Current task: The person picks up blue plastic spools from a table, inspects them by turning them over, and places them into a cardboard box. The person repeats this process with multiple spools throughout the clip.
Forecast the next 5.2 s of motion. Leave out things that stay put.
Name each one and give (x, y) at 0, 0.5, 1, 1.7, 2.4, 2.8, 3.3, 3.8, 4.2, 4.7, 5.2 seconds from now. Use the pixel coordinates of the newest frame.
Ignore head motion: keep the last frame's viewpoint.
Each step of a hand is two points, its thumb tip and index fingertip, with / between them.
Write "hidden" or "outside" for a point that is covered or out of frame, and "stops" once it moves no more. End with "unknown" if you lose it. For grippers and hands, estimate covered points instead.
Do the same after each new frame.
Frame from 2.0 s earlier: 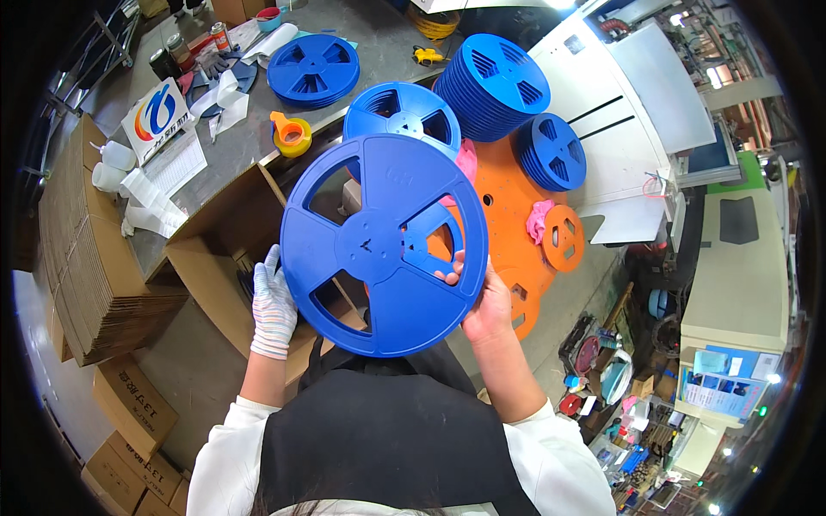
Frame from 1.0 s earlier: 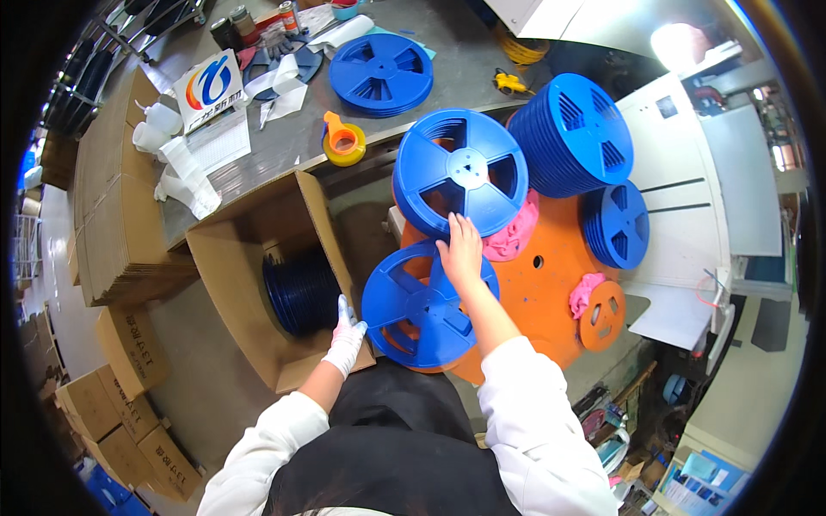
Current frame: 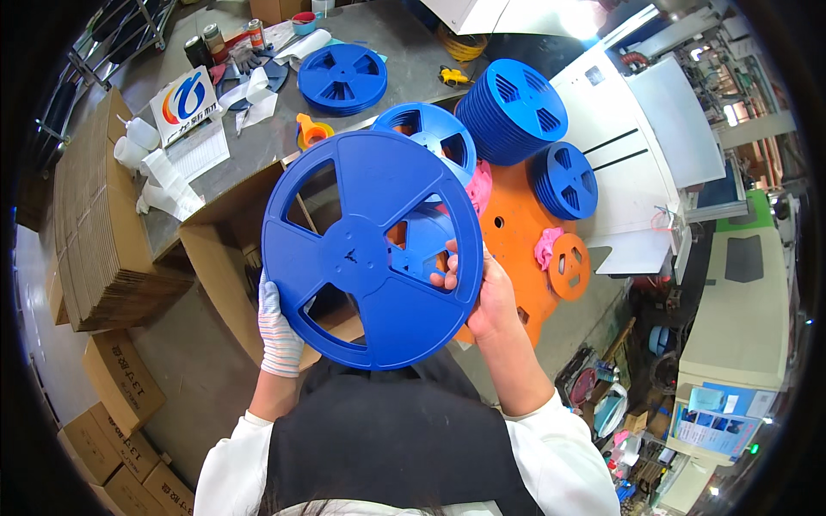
blue plastic spool: (368, 252) (343, 282) (348, 275) (355, 282) (343, 276) (366, 263) (356, 254) (290, 281) (296, 284) (271, 299) (255, 313)
left hand: (267, 280)/(273, 262) (255, 303)/(252, 281) (250, 300)/(245, 279) (274, 301)/(274, 283) (247, 296)/(254, 271) (245, 298)/(262, 280) (301, 296)/(286, 274) (297, 305)/(355, 284) (283, 300)/(341, 275) (266, 317)/(301, 296) (249, 337)/(263, 336)
right hand: (483, 240)/(452, 243) (467, 267)/(473, 255) (477, 271)/(464, 254) (458, 274)/(450, 267) (489, 268)/(467, 254) (494, 262)/(470, 249) (476, 270)/(454, 249) (394, 322)/(379, 287) (469, 264)/(463, 242) (446, 269)/(441, 254) (433, 286)/(432, 272)

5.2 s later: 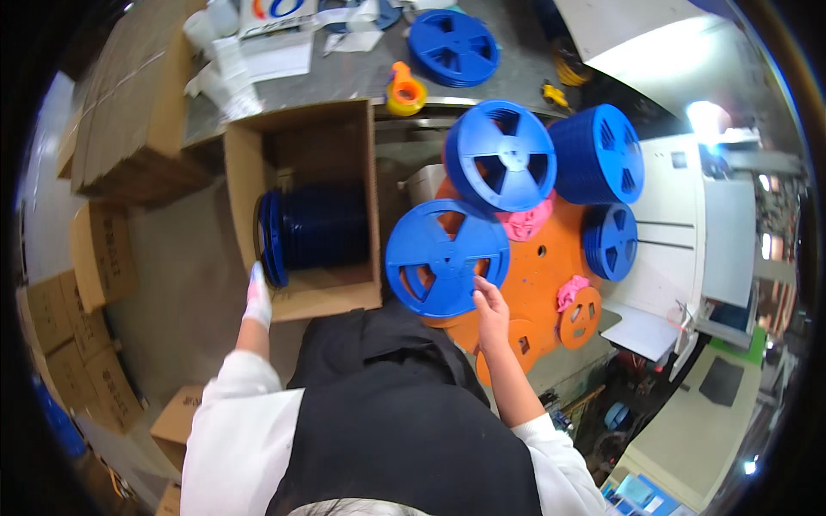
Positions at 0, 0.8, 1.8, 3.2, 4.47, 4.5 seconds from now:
blue plastic spool: (271, 240) (288, 224) hidden hidden hidden hidden
blue plastic spool: (506, 156) (518, 151) (414, 263) (435, 246) (410, 231) (401, 228)
left hand: (257, 263)/(270, 266) (313, 292)/(313, 287) (286, 247)/(295, 217) (303, 243)/(293, 214) (354, 248)/(427, 248) (342, 252)/(416, 248)
right hand: (475, 291)/(476, 276) (540, 190)/(535, 179) (531, 314)/(535, 301) (537, 310)/(529, 295) (524, 311)/(535, 271) (524, 309)/(535, 272)

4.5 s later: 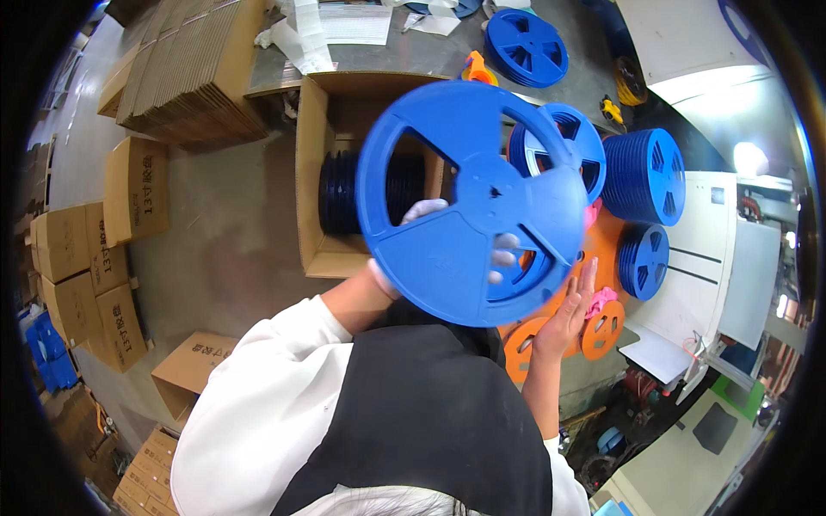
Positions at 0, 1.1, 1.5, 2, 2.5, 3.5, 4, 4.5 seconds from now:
blue plastic spool: (519, 266) (493, 245) (487, 244) (524, 254) (564, 252) (579, 259) (518, 256) (524, 250)
blue plastic spool: (476, 201) (324, 178) stops
left hand: (435, 207)/(502, 217) (292, 207)/(287, 215) (312, 224)/(308, 227) (371, 213)/(366, 213) (547, 257)/(548, 244) (506, 229)/(512, 223) (406, 223)/(403, 222) (398, 267)/(390, 265)
right hand: (580, 294)/(591, 263) (519, 291)/(531, 292) (510, 278)/(520, 282) (536, 280)/(538, 277) (520, 300)/(541, 283) (555, 297)/(554, 282) (537, 297)/(529, 290) (578, 201)/(585, 210)

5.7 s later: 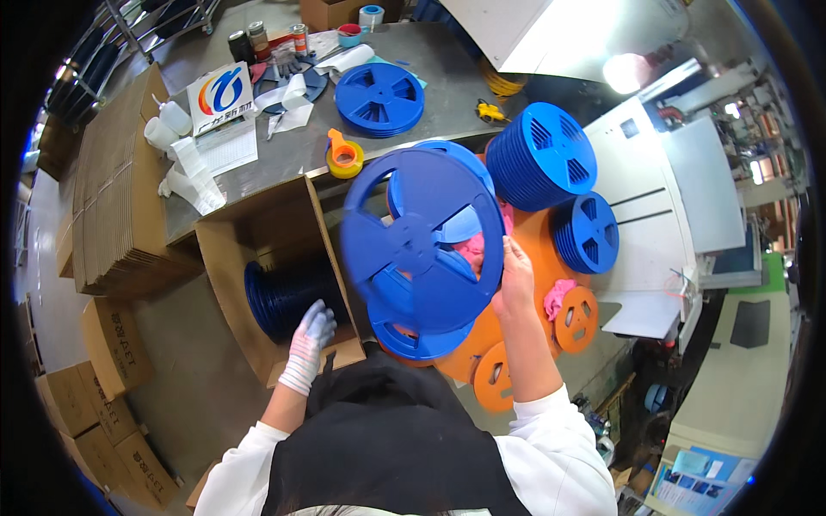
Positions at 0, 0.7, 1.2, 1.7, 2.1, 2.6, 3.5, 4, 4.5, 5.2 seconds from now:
blue plastic spool: (422, 240) (369, 303) (351, 306) (360, 308) (352, 314) (347, 313) (294, 327) (309, 338) (292, 330) (284, 314)
left hand: (318, 315)/(319, 303) (290, 304)/(290, 286) (273, 311)/(267, 290) (284, 311)/(281, 290) (283, 310)/(282, 292) (271, 310)/(268, 289) (343, 323)/(365, 298) (343, 334)/(370, 310) (294, 337)/(333, 309) (271, 314)/(326, 295)
right hand: (503, 234)/(486, 235) (479, 299)/(466, 294) (487, 307)/(476, 299) (467, 311)/(462, 302) (454, 319)/(444, 306) (473, 315)/(460, 310) (321, 387)/(319, 340) (291, 393)/(299, 339) (450, 338)/(467, 307) (460, 313)/(464, 296)

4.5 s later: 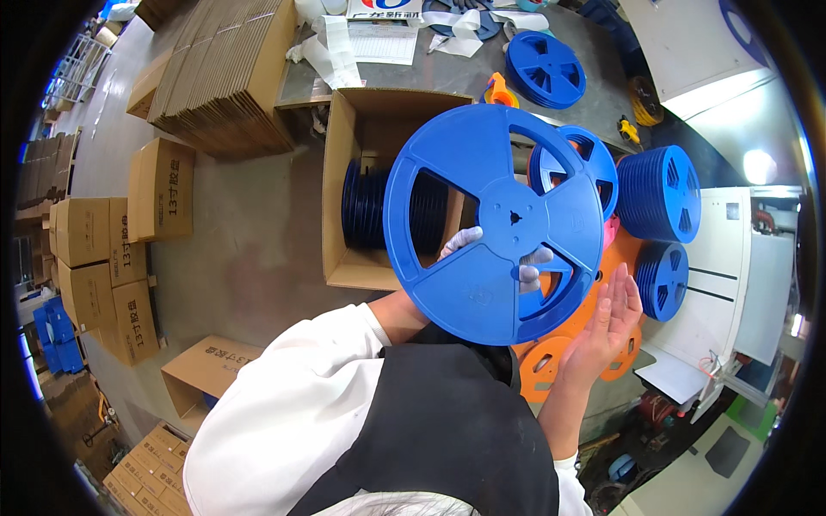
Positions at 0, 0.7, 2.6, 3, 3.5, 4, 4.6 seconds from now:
blue plastic spool: (499, 223) (473, 208) (400, 185) (443, 201) stops
left hand: (474, 234)/(528, 224) (445, 201)/(510, 210) (404, 196)/(410, 194) (412, 206)/(406, 203) (367, 216)/(357, 201) (359, 238)/(347, 226) (372, 246)/(356, 226)
right hand: (608, 298)/(627, 278) (593, 285)/(598, 272) (429, 228)/(422, 219) (393, 275)/(393, 266) (423, 222)/(434, 200) (423, 222)/(439, 202) (413, 240)/(434, 218)

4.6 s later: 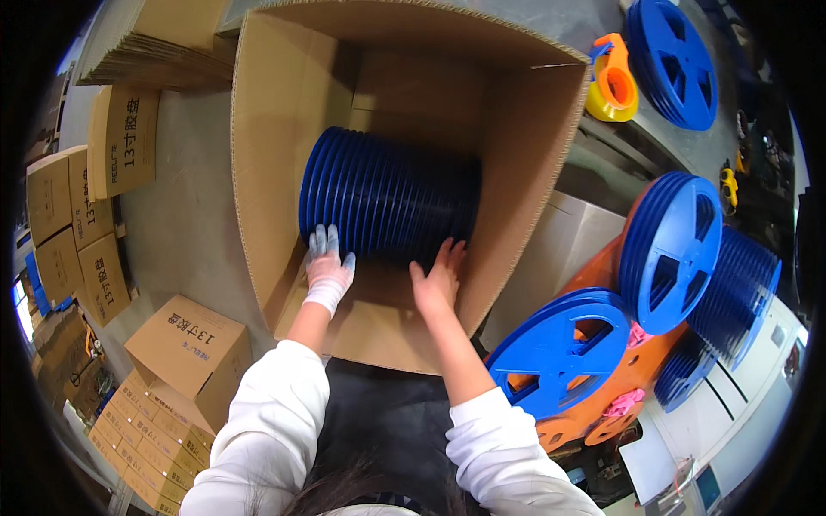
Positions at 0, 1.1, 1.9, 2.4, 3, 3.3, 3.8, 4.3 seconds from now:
blue plastic spool: (679, 253) (679, 253) (679, 253) (677, 251) (666, 463) (602, 471) (669, 497) (638, 451)
left hand: (349, 256)/(329, 223) (376, 338)/(373, 317) (372, 346)/(371, 322) (378, 369)/(384, 346) (531, 436)/(528, 361) (505, 434)/(485, 279) outside/(707, 509) (613, 452)/(620, 435)
right hand: (411, 267)/(450, 237) (456, 249)/(486, 222) (425, 332)/(434, 294) (625, 301)/(645, 285) (662, 511)/(673, 498) outside/(640, 515) outside outside

